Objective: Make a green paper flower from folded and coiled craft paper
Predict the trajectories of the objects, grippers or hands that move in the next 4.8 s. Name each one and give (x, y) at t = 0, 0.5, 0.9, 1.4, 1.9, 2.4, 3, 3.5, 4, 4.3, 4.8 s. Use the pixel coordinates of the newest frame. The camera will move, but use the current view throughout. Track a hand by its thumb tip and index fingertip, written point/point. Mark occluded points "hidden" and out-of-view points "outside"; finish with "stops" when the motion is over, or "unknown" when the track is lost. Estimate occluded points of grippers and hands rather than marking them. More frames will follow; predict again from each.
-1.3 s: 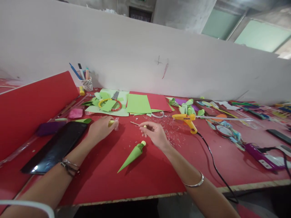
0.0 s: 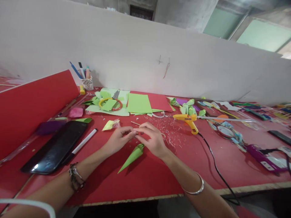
green paper cone flower with yellow tip: (133, 157) (133, 157) (133, 157) (133, 157) (133, 157) (133, 157) (134, 157) (135, 139) (133, 134) stops
left hand: (137, 132)/(136, 138) (136, 132)/(134, 138) (134, 128)/(133, 133) (131, 128)/(132, 130) (128, 124)/(126, 131) (131, 130)/(129, 134) (140, 146)/(132, 144) (136, 144)/(133, 144) (136, 139)/(135, 137) stops
right hand: (137, 136)/(132, 131) (137, 135)/(133, 132) (141, 131)/(139, 132) (146, 124)/(143, 122) (144, 126)/(140, 125) (145, 124)/(143, 125) (145, 125)/(144, 124) (151, 121)/(150, 119) (142, 131)/(138, 129) (139, 134)/(135, 131) (141, 133)/(136, 132)

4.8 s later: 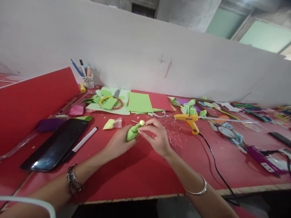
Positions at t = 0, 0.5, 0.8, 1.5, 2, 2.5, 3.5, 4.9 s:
green paper cone flower with yellow tip: (133, 133) (133, 131) (129, 126) (130, 126) (135, 126) (134, 129) (134, 130) (133, 133)
small yellow clay ball: hidden hidden hidden (143, 126) (148, 122) (142, 129) hidden hidden
left hand: (136, 137)/(135, 135) (137, 137)/(136, 133) (135, 130)/(137, 129) (136, 133)/(138, 129) (134, 130)/(137, 131) (138, 135)/(134, 129) (139, 135)/(136, 130) (138, 138)/(138, 134)
right hand: (141, 132)/(137, 130) (145, 129)/(142, 125) (139, 131)/(138, 126) (144, 127)/(142, 126) (149, 123)/(149, 121) (144, 129)/(143, 128) (144, 132)/(138, 128) (143, 133)/(138, 133)

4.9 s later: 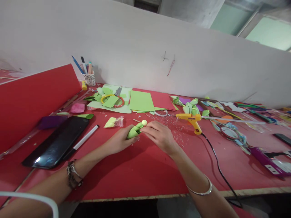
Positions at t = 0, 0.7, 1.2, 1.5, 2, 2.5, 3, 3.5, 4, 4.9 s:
green paper cone flower with yellow tip: (135, 131) (134, 131) (134, 128) (135, 127) (137, 126) (137, 132) (141, 130) (140, 126) (143, 126) (143, 123)
small plastic bag of yellow clay: (113, 122) (113, 122) (113, 122) (113, 122) (113, 122) (113, 122) (113, 122) (113, 122) (115, 121) (107, 118)
left hand: (139, 137)/(139, 133) (139, 136)/(141, 133) (139, 135)/(134, 141) (139, 132)/(135, 139) (139, 133)/(139, 130) (137, 135)/(137, 129) (136, 135)/(138, 122) unknown
right hand: (145, 132)/(139, 132) (144, 134)/(139, 131) (145, 133)/(141, 125) (146, 127)/(146, 119) (139, 131)/(136, 127) (136, 137)/(135, 127) (141, 134)/(142, 123) (143, 130)/(141, 122) (145, 130)/(144, 124) (145, 127)/(146, 121)

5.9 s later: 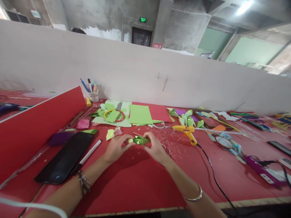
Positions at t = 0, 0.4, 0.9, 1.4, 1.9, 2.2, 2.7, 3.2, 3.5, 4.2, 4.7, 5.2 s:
green paper cone flower with yellow tip: (140, 140) (140, 143) (139, 141) (137, 141) (138, 141) (138, 140) (139, 139) (139, 139) (139, 139) (139, 141) (134, 141) (133, 138)
left hand: (134, 144)/(133, 139) (137, 151)/(137, 137) (133, 145)/(135, 142) (134, 141)/(130, 142) (134, 141)/(133, 143) (133, 140)/(134, 142) (134, 140)/(134, 142) (134, 141)/(135, 142) (133, 141)/(135, 142) (138, 147)/(134, 138) (137, 146)/(136, 144) (137, 144)/(134, 143)
right hand: (143, 145)/(142, 137) (142, 147)/(138, 140) (136, 148)/(134, 141) (135, 147)/(133, 139) (136, 147)/(134, 139) (136, 146)/(133, 139) (136, 146)/(135, 141) (136, 147)/(133, 140) (137, 146)/(134, 140) (134, 151)/(133, 148) (133, 158)/(132, 149) (140, 157)/(144, 148)

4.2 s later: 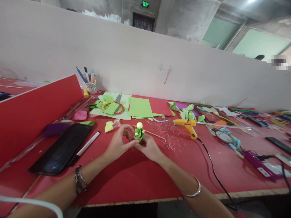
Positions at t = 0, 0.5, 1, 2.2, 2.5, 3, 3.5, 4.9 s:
green paper cone flower with yellow tip: (139, 133) (134, 133) (132, 131) (135, 135) stops
left hand: (137, 140)/(133, 131) (137, 139)/(135, 136) (136, 137)/(134, 135) (136, 139)/(133, 134) (136, 140)/(133, 137) (136, 140)/(134, 137) (137, 142)/(136, 138) (134, 139)/(134, 134)
right hand: (134, 143)/(132, 141) (132, 151)/(131, 142) (139, 149)/(144, 141) (140, 144)/(146, 140) (139, 145)/(146, 140) (144, 137)/(145, 136) (142, 140)/(143, 136) (141, 139)/(138, 136)

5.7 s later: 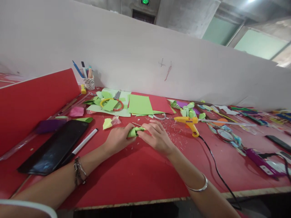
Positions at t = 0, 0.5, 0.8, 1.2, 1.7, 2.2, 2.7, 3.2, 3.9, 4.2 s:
green paper cone flower with yellow tip: (134, 132) (135, 130) (136, 130) (138, 130) (139, 133) (135, 141) (138, 134) (139, 131) stops
left hand: (133, 136)/(133, 130) (135, 136)/(134, 129) (136, 135)/(135, 129) (137, 137)/(136, 131) (138, 139)/(141, 131) (138, 140)/(141, 137) (137, 141)/(138, 140) (135, 139)/(132, 140) (137, 138)/(134, 139) (139, 140)/(135, 142)
right hand: (143, 135)/(138, 133) (141, 135)/(139, 132) (143, 134)/(141, 131) (142, 132)/(143, 122) (138, 140)/(137, 125) (134, 147)/(133, 135) (136, 141)/(139, 125) (145, 130)/(144, 129) (146, 129)/(142, 125) (146, 128)/(143, 125)

